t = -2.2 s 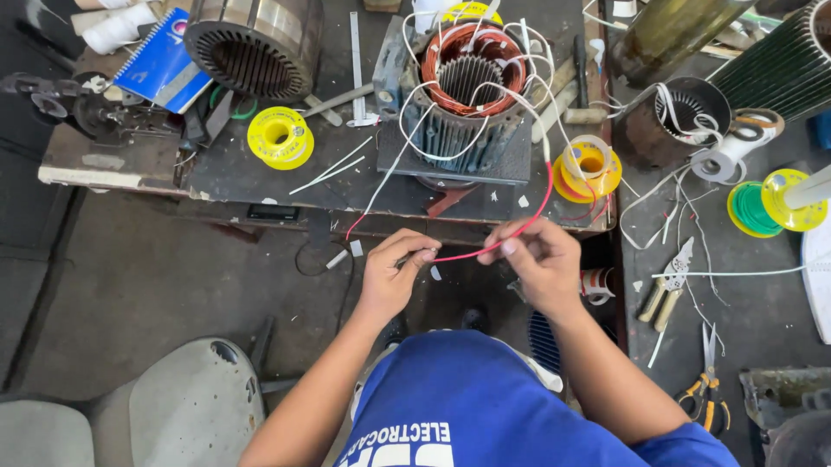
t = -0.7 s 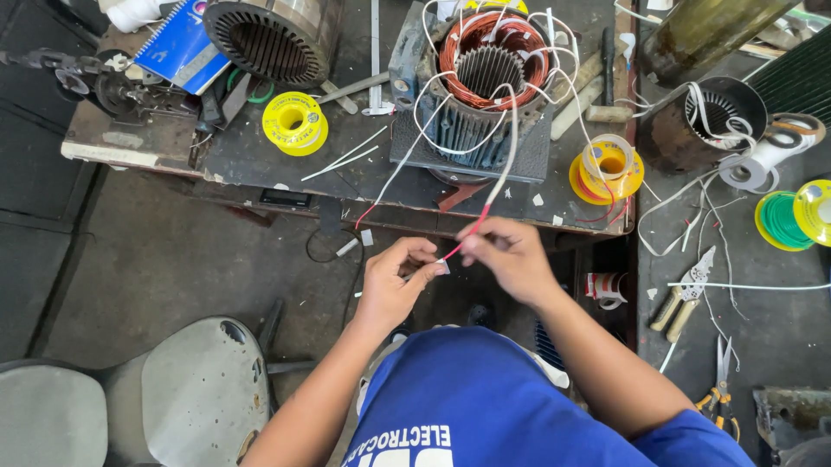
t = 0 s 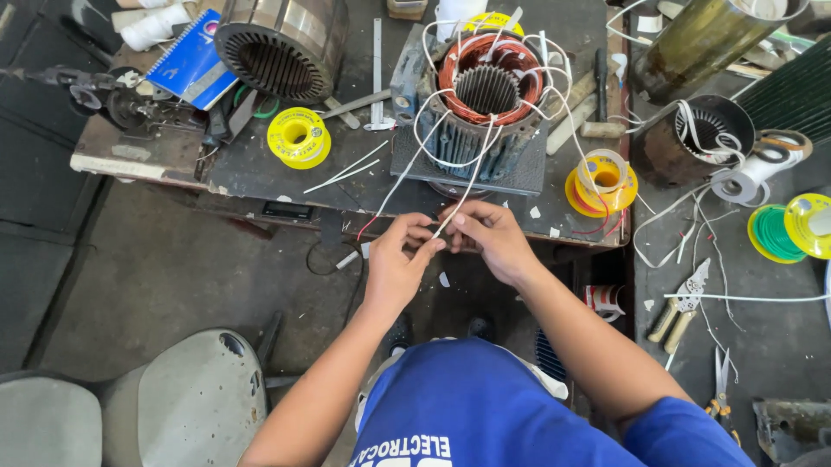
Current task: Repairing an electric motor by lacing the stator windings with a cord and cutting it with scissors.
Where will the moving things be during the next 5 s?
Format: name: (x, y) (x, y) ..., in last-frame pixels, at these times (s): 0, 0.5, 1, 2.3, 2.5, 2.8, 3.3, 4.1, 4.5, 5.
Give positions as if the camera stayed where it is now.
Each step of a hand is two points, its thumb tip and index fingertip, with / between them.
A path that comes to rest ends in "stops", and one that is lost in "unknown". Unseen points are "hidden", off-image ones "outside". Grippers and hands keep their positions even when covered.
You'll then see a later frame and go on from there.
red-ended stator lead wire: (465, 195) (466, 191) (470, 173) (484, 144) (489, 142) (476, 153) (482, 147) (483, 142) (484, 144) (479, 147)
white insulating sleeve: (436, 235) (400, 249) (434, 231) (411, 231) (416, 230) (419, 236) (393, 239) (379, 243) (389, 235) (405, 227)
left hand: (440, 240)/(427, 223) (442, 228)/(438, 215) (437, 236)/(437, 230) (441, 213)/(440, 212) (428, 232)/(422, 212) (403, 256)/(412, 238) (435, 215)/(434, 205) (426, 206)/(428, 205) (427, 214)/(427, 208) (432, 214)/(432, 209)
right hand: (454, 217)/(448, 220) (446, 214)/(441, 218) (448, 221)/(440, 211) (444, 204)/(448, 204) (441, 207)/(448, 203) (432, 221)/(434, 215) (435, 208)/(440, 211) stops

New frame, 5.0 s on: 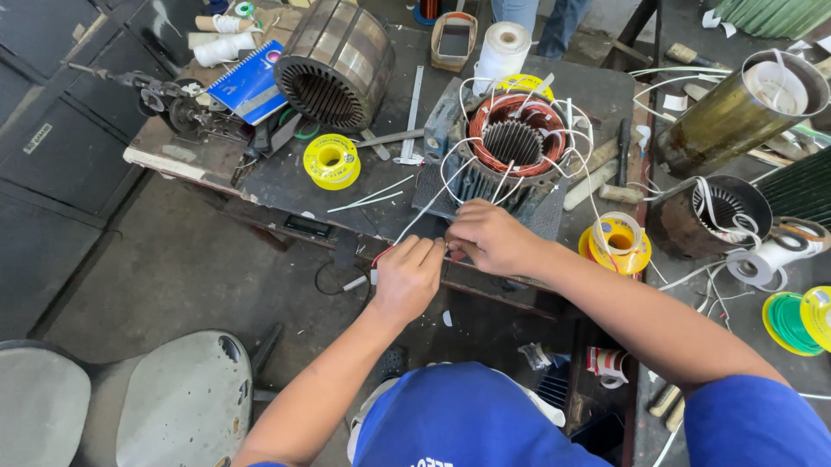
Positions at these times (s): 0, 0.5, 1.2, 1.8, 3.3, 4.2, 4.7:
red-ended stator lead wire: (496, 193) (494, 210) (499, 244) (509, 243) (496, 234) (410, 168) (410, 168)
white insulating sleeve: (415, 257) (413, 287) (429, 338) (428, 321) (457, 300) (375, 192) (375, 192)
red-ended stator lead wire: (596, 213) (596, 213) (596, 213) (596, 213) (596, 213) (596, 213) (571, 249)
white insulating sleeve: (365, 202) (365, 202) (365, 202) (365, 202) (365, 202) (365, 202) (387, 189)
left hand: (443, 249)/(443, 245) (387, 327)/(402, 337) (402, 354)/(381, 387) (410, 343)/(408, 363) (428, 348)/(430, 347) (376, 207)/(370, 197) (367, 201)/(364, 195)
right hand: (446, 241)/(453, 247) (448, 272)/(438, 246) (446, 327)/(472, 304) (450, 302)/(462, 294) (485, 262)/(482, 265) (592, 290)/(604, 275) (531, 318)/(528, 310)

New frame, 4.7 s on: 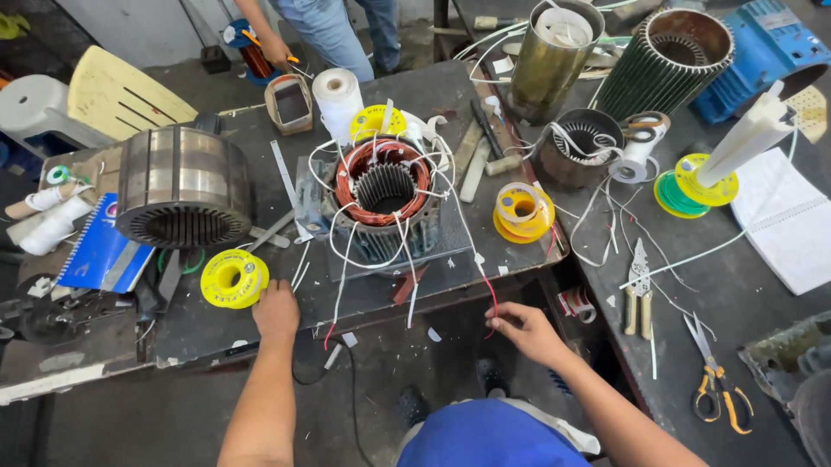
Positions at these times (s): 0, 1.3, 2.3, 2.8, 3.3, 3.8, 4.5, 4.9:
red-ended stator lead wire: (480, 266) (493, 334) (477, 332) (469, 337) (454, 370) (404, 374) (401, 344) (399, 349)
white insulating sleeve: (301, 276) hidden (389, 436) (384, 438) (384, 428) (360, 459) (357, 414) (387, 385)
left hand: (290, 294)/(284, 290) (335, 281)/(351, 285) (400, 399)/(411, 390) (396, 403)/(414, 399) (393, 398)/(409, 394) (395, 405)/(402, 406) (392, 363)/(393, 357) (391, 375)/(394, 368)
right hand: (490, 322)/(484, 316) (467, 403)/(465, 407) (450, 317)/(444, 315) (445, 322)/(439, 322) (414, 378)/(413, 374) (398, 382)/(397, 384) (394, 343)/(391, 344) (396, 342)/(400, 348)

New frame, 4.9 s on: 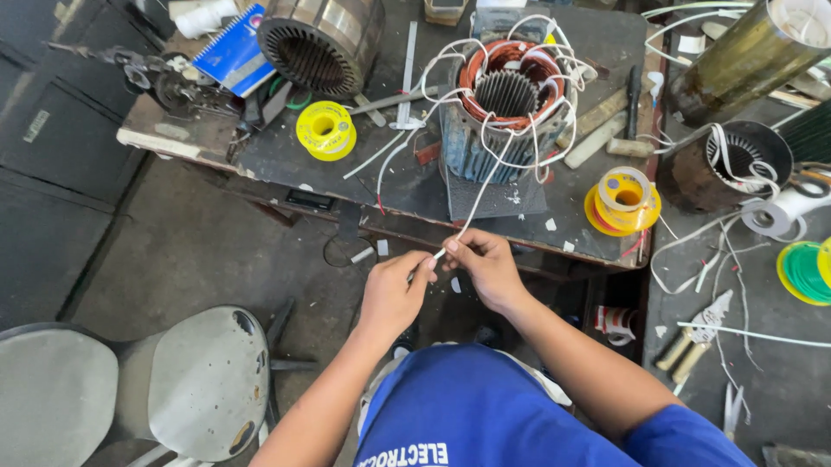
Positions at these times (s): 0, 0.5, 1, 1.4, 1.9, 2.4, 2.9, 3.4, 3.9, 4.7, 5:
red-ended stator lead wire: (464, 230) (478, 228) (463, 248) (485, 227) (510, 188) (499, 192) (493, 187) (496, 185) (503, 191) (469, 240) (499, 235)
white insulating sleeve: (435, 257) (437, 267) (407, 333) (418, 332) (426, 300) (405, 275) (371, 266) (399, 262) (415, 276) (412, 327) (424, 319)
left hand: (432, 264)/(436, 261) (420, 286)/(418, 288) (387, 351)/(368, 378) (396, 366)/(375, 387) (377, 345)/(380, 364) (450, 262)/(450, 252) (442, 252)/(443, 251) (444, 251)/(445, 252) (379, 308)/(388, 321) (367, 368)/(390, 380) (381, 360)/(385, 374)
right hand: (447, 243)/(448, 250) (462, 242)/(461, 247) (418, 326)/(424, 307) (435, 314)/(457, 292) (468, 252)/(469, 248) (447, 250)/(455, 245) (448, 246)/(448, 244) (447, 247)/(456, 245) (456, 251)/(470, 246) (428, 315)/(449, 297) (453, 306)/(470, 292)

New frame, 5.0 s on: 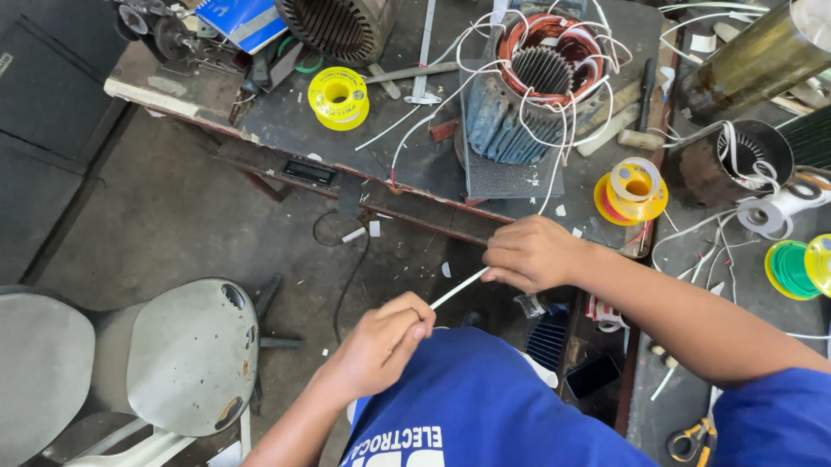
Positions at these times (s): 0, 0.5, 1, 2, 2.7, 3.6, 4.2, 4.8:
red-ended stator lead wire: (543, 206) (568, 198) (561, 189) (562, 224) (575, 211) (566, 229) (540, 191) (544, 233)
white insulating sleeve: (458, 288) (462, 277) (460, 270) (523, 271) (572, 316) (595, 351) (587, 298) (564, 306)
left hand: (423, 325)/(422, 340) (414, 316)/(401, 327) (419, 320)/(416, 343) (525, 261)/(542, 258) (584, 234)/(591, 249) (599, 343)/(597, 313) (577, 286)/(556, 262) (567, 265)/(572, 261)
right hand: (484, 277)/(499, 265) (519, 254)/(519, 255) (528, 249)/(499, 235) (514, 302)/(513, 288) (574, 360)/(555, 352) (598, 389)/(575, 398) (657, 361)/(646, 349) (588, 355)/(567, 355)

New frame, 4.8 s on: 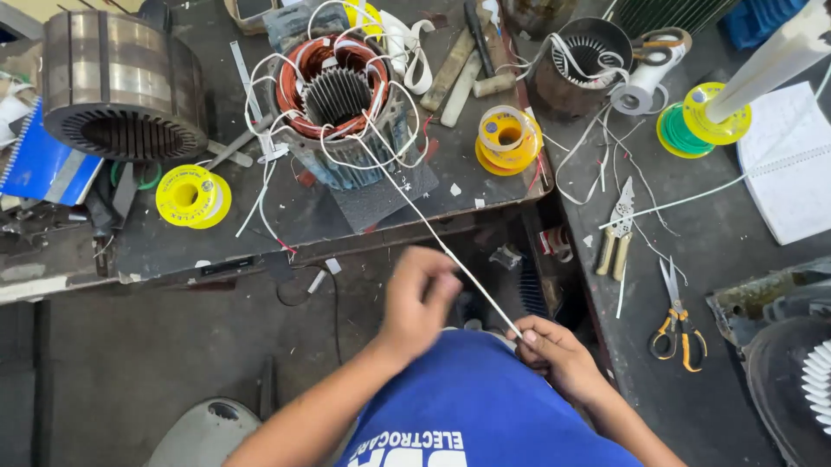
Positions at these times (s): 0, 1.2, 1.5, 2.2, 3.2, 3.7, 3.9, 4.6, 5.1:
red-ended stator lead wire: (435, 236) (432, 239) (420, 237) (407, 245) (393, 220) (391, 223) stops
white insulating sleeve: (486, 294) (478, 297) (468, 317) hidden (365, 300) (367, 293) (366, 293) (362, 287) (346, 299)
left hand: (449, 276)/(451, 269) (450, 267)/(454, 262) (430, 255)/(448, 261) (418, 311)/(429, 294) (388, 275)/(372, 273) (377, 271)/(372, 272) stops
right hand: (525, 333)/(509, 339) (503, 333)/(495, 341) (494, 346)/(485, 347) (410, 275)/(400, 261) (386, 250)/(383, 249) (384, 250)/(381, 246) (387, 248)/(383, 244) (388, 246)/(384, 240) (381, 256)/(377, 257)

